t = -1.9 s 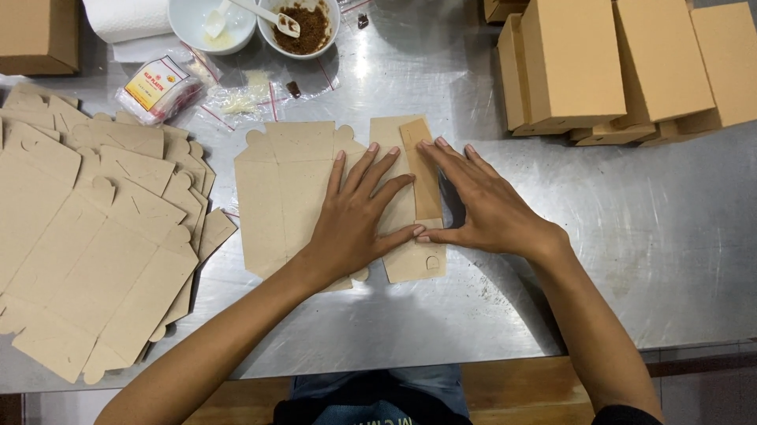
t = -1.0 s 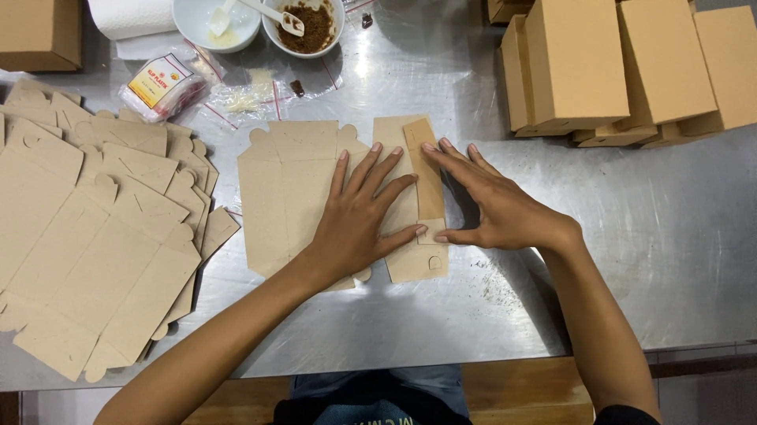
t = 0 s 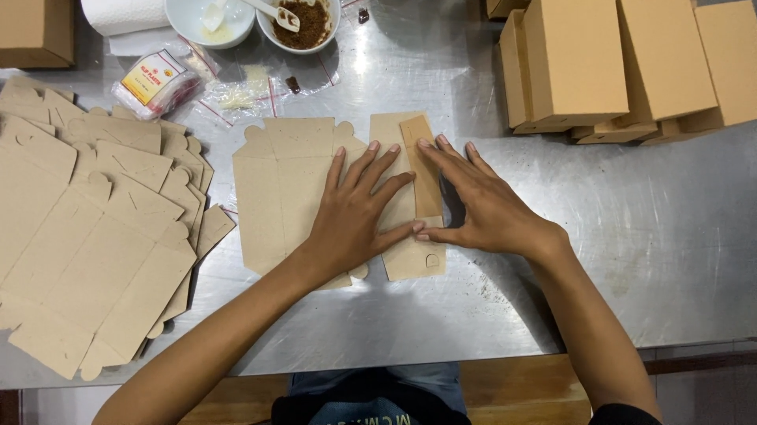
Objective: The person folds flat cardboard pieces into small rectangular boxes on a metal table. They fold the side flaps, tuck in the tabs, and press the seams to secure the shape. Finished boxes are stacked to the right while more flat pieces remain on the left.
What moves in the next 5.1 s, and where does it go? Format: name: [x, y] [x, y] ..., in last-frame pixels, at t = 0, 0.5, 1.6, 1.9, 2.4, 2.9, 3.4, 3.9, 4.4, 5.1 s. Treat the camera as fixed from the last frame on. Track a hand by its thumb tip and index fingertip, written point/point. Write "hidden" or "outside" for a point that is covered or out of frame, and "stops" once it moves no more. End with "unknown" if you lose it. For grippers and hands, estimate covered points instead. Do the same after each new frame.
flat die-cut cardboard box blank: [342, 199] [346, 203] [336, 201] [331, 213] stops
left hand: [419, 223]/[412, 177] [422, 180]/[408, 118] [420, 236]/[423, 182] [402, 281]/[419, 230] [402, 277]/[425, 226] stops
right hand: [422, 244]/[418, 146] [419, 243]/[433, 132] [433, 223]/[428, 153] [432, 198]/[426, 133] [427, 206]/[429, 127] [415, 203]/[429, 124] [424, 206]/[429, 127] [434, 207]/[430, 129] [434, 208]/[430, 130] [422, 202]/[430, 128]

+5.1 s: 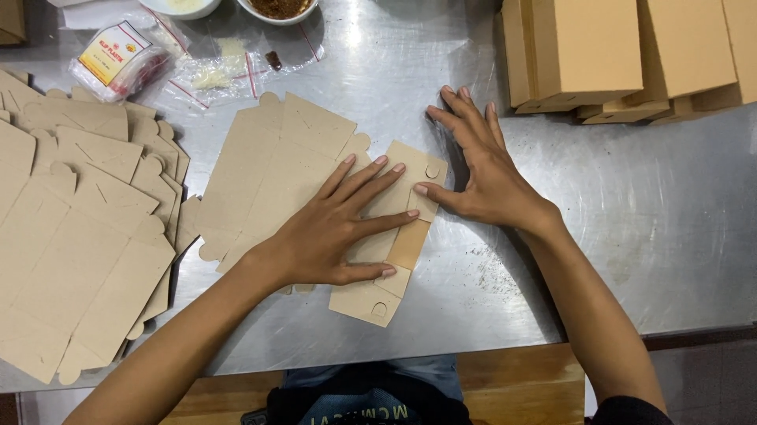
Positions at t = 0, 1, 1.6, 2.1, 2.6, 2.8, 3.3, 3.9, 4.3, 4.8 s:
flat die-cut cardboard box blank: [319, 203] [319, 203] [320, 203] [320, 203] [320, 203] [319, 204] [306, 195] [306, 196] [309, 200] [312, 203]
left hand: [397, 271]/[419, 216] [396, 272]/[421, 215] [397, 272]/[419, 216] [396, 272]/[419, 216] [394, 279]/[421, 215] [395, 278]/[420, 215] [395, 244]/[405, 176] [392, 229]/[403, 171] [395, 229]/[384, 153] [439, 272]/[422, 194]
right hand: [418, 190]/[427, 109] [432, 198]/[427, 112] [416, 192]/[429, 107] [415, 194]/[427, 109] [436, 200]/[430, 113] [429, 199]/[430, 113] [407, 250]/[401, 135] [389, 256]/[397, 134] [402, 207]/[411, 128] [446, 144]/[444, 122]

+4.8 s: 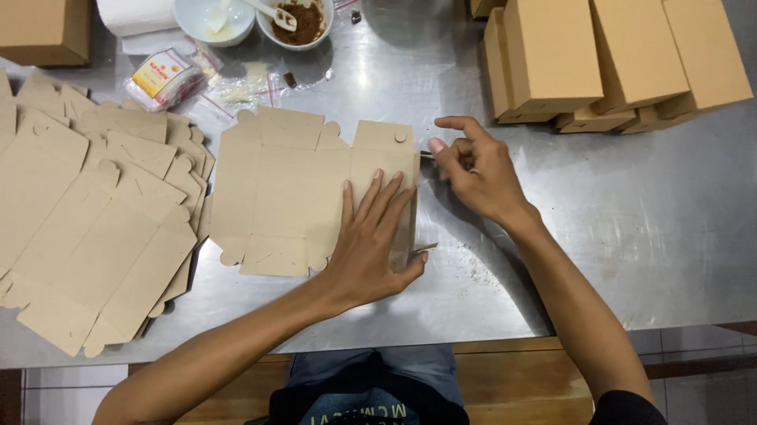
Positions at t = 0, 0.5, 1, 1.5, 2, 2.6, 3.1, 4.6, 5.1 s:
left hand: [430, 258]/[414, 188] [434, 246]/[436, 221] [420, 264]/[448, 223] [435, 275]/[445, 245] [428, 286]/[439, 257] [425, 267]/[436, 220] [414, 254]/[426, 209] [412, 251]/[421, 196] [416, 252]/[424, 196]
right hand: [433, 144]/[432, 127] [435, 146]/[430, 146] [447, 155]/[437, 125] [445, 170]/[433, 158] [441, 182]/[431, 164] [446, 187]/[432, 181] [448, 186]/[436, 163] [444, 180]/[446, 163] [439, 177]/[443, 161]

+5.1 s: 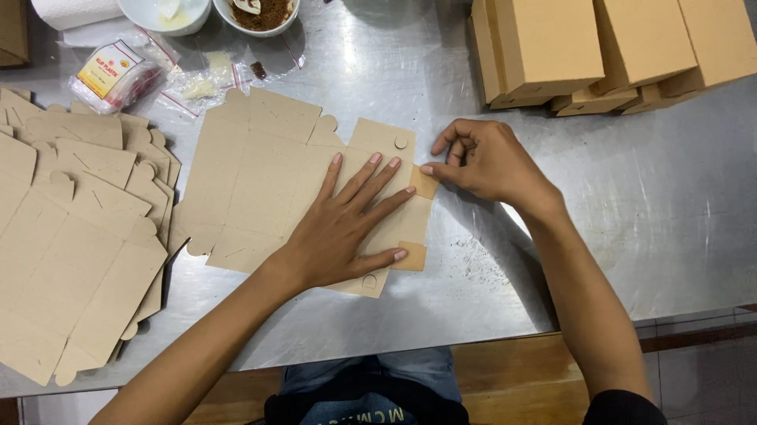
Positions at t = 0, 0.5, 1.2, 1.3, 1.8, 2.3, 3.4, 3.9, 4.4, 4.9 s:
flat die-cut cardboard box blank: [298, 189] [282, 193] [280, 194] [280, 193] [279, 192] [281, 195] [282, 192] stops
left hand: [408, 255]/[413, 192] [398, 222]/[389, 159] stops
right hand: [429, 172]/[433, 154] [409, 230]/[394, 128] [389, 235]/[392, 124] [390, 236]/[392, 124] [408, 235]/[398, 126] [390, 236]/[395, 124] [391, 239]/[389, 126] [400, 239]/[390, 129] [396, 240]/[394, 124] [386, 239]/[388, 125]

